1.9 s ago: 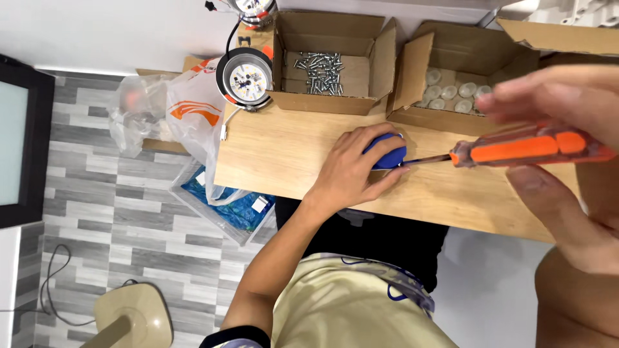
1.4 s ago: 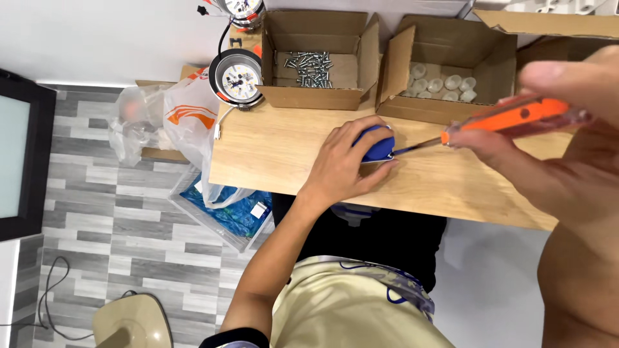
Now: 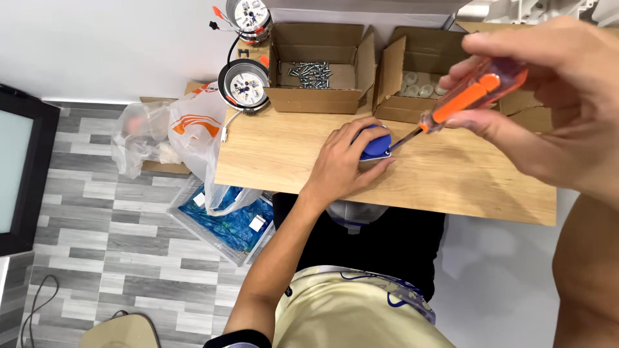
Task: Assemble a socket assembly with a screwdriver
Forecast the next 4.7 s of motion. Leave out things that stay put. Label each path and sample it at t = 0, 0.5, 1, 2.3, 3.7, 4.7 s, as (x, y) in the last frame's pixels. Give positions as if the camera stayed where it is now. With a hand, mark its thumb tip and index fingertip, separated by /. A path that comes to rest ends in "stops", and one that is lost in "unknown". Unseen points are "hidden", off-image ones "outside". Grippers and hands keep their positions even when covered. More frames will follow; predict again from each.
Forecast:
orange-handled screwdriver: (457, 104) (466, 111) (469, 114) (468, 106) (448, 97) (463, 111)
right hand: (453, 121)/(476, 42) (441, 63)/(473, 55) (474, 130)/(453, 60) (422, 126)/(465, 45) (452, 86)/(447, 24) (436, 121)/(453, 41)

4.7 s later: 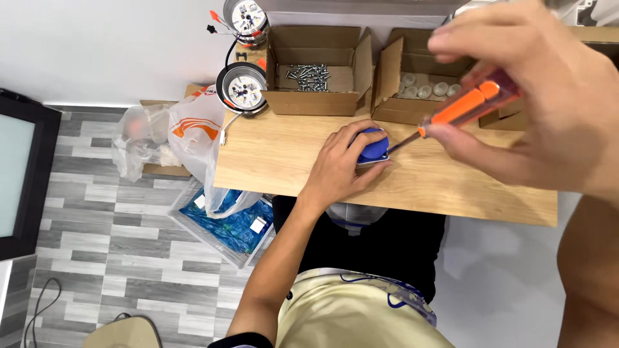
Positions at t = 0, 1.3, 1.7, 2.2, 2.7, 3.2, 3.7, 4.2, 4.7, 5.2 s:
orange-handled screwdriver: (455, 112) (449, 111) (441, 117) (445, 118) (458, 227) (496, 240) (390, 70) (338, 59) (423, 77) (471, 160)
small silver screw: hidden hidden hidden hidden hidden hidden hidden hidden (317, 55) (368, 121)
left hand: (390, 163)/(383, 136) (390, 163)/(382, 136) (391, 164)/(382, 137) (390, 162)/(378, 134) (387, 148)/(373, 124) (390, 145)/(376, 123) (389, 147)/(371, 126) (387, 151)/(370, 127) (379, 164)/(359, 133) (328, 175)/(325, 159)
right hand: (428, 123)/(442, 43) (446, 125)/(457, 52) (410, 143)/(451, 69) (404, 131)/(463, 76) (496, 216)/(471, 221) (496, 246)/(488, 245) (404, 86)/(420, 53) (345, 71)/(354, 44) (447, 87)/(480, 70) (513, 176)/(524, 165)

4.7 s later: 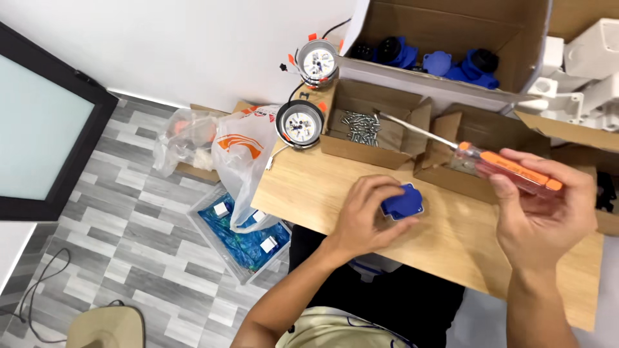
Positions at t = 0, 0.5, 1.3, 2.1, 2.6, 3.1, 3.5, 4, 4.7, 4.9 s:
orange-handled screwdriver: (476, 156) (507, 239) (425, 290) (433, 305) (473, 316) (393, 288) (360, 274) (368, 204) (442, 181) (454, 190)
blue and white socket: (401, 202) (402, 205) (402, 205) (402, 205) (402, 205) (402, 205) (402, 205) (415, 211) (416, 214) (416, 216)
small silver screw: (377, 114) (407, 176) (355, 249) (352, 253) (379, 295) (385, 289) (393, 282) (409, 266) hidden hidden
left hand: (416, 225)/(401, 191) (365, 225)/(364, 209) (356, 252)/(358, 244) (348, 250)/(344, 246) (380, 300)/(382, 288) (392, 303)/(391, 255) (376, 295)/(367, 252) (407, 235)/(361, 171) (462, 204)/(446, 146) (469, 212)/(468, 158)
right hand: (499, 171)/(536, 163) (551, 267)/(563, 258) (447, 317)/(454, 293) (449, 325)/(462, 314) (496, 328)/(545, 309) (379, 289)/(397, 258) (400, 246)/(412, 199) (403, 226)/(424, 198) stops

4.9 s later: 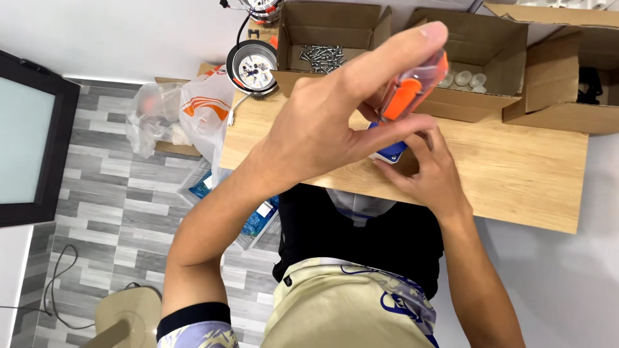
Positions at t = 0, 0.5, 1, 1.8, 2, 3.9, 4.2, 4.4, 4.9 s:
orange-handled screwdriver: (406, 95) (414, 94) (396, 109) (386, 135) hidden hidden (381, 135) (377, 145) (412, 110)
left hand: (429, 122)/(411, 45) (446, 133)/(442, 34) (406, 71)/(406, 50) (451, 24)/(404, 70) (368, 68)/(395, 90) (367, 105)/(405, 108) (502, 61)/outside (447, 65)/(451, 48) (382, 106)/(431, 99)

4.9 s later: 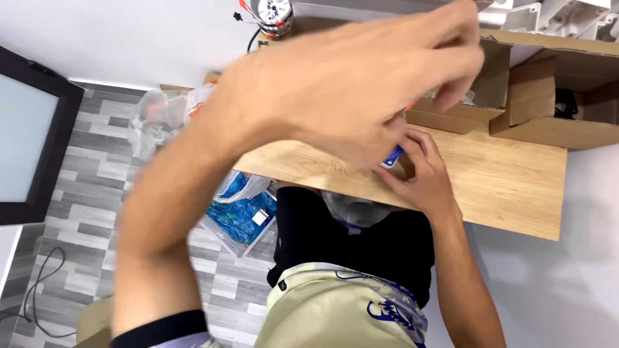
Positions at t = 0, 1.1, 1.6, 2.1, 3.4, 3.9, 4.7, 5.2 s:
orange-handled screwdriver: (408, 108) (412, 80) (425, 87) (438, 79) (426, 81) (348, 70) (320, 146) (335, 146)
blue and white socket: (390, 156) (390, 153) (390, 153) (391, 160) (389, 148) (385, 143) (383, 157) (341, 182)
left hand: (383, 105)/(424, 99) (417, 85)/(459, 27) (429, 103)/(456, 38) (447, 86)/(445, 41) (405, 102)/(461, 39) (380, 91)/(346, 20) (319, 155)/(307, 147) (326, 211)/(316, 156)
right hand: (376, 167)/(393, 135) (374, 166)/(392, 133) (373, 165)/(392, 132) (379, 164)/(396, 140) (380, 165)/(393, 130) (381, 163)/(393, 129) (374, 171)/(391, 143) (336, 197)/(354, 168)

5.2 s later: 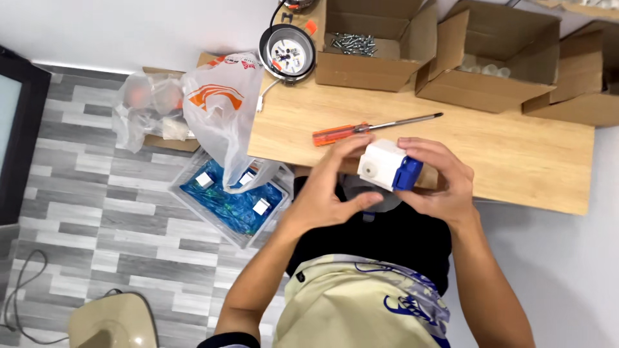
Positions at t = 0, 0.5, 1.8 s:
blue and white socket: (390, 167) (395, 172) (362, 209)
small silver screw: hidden (393, 161) (358, 198)
left hand: (382, 198)/(368, 139) (405, 207)/(394, 132) (380, 214)/(361, 187)
right hand: (382, 183)/(405, 152) (388, 192)/(414, 160) (360, 208)/(384, 195)

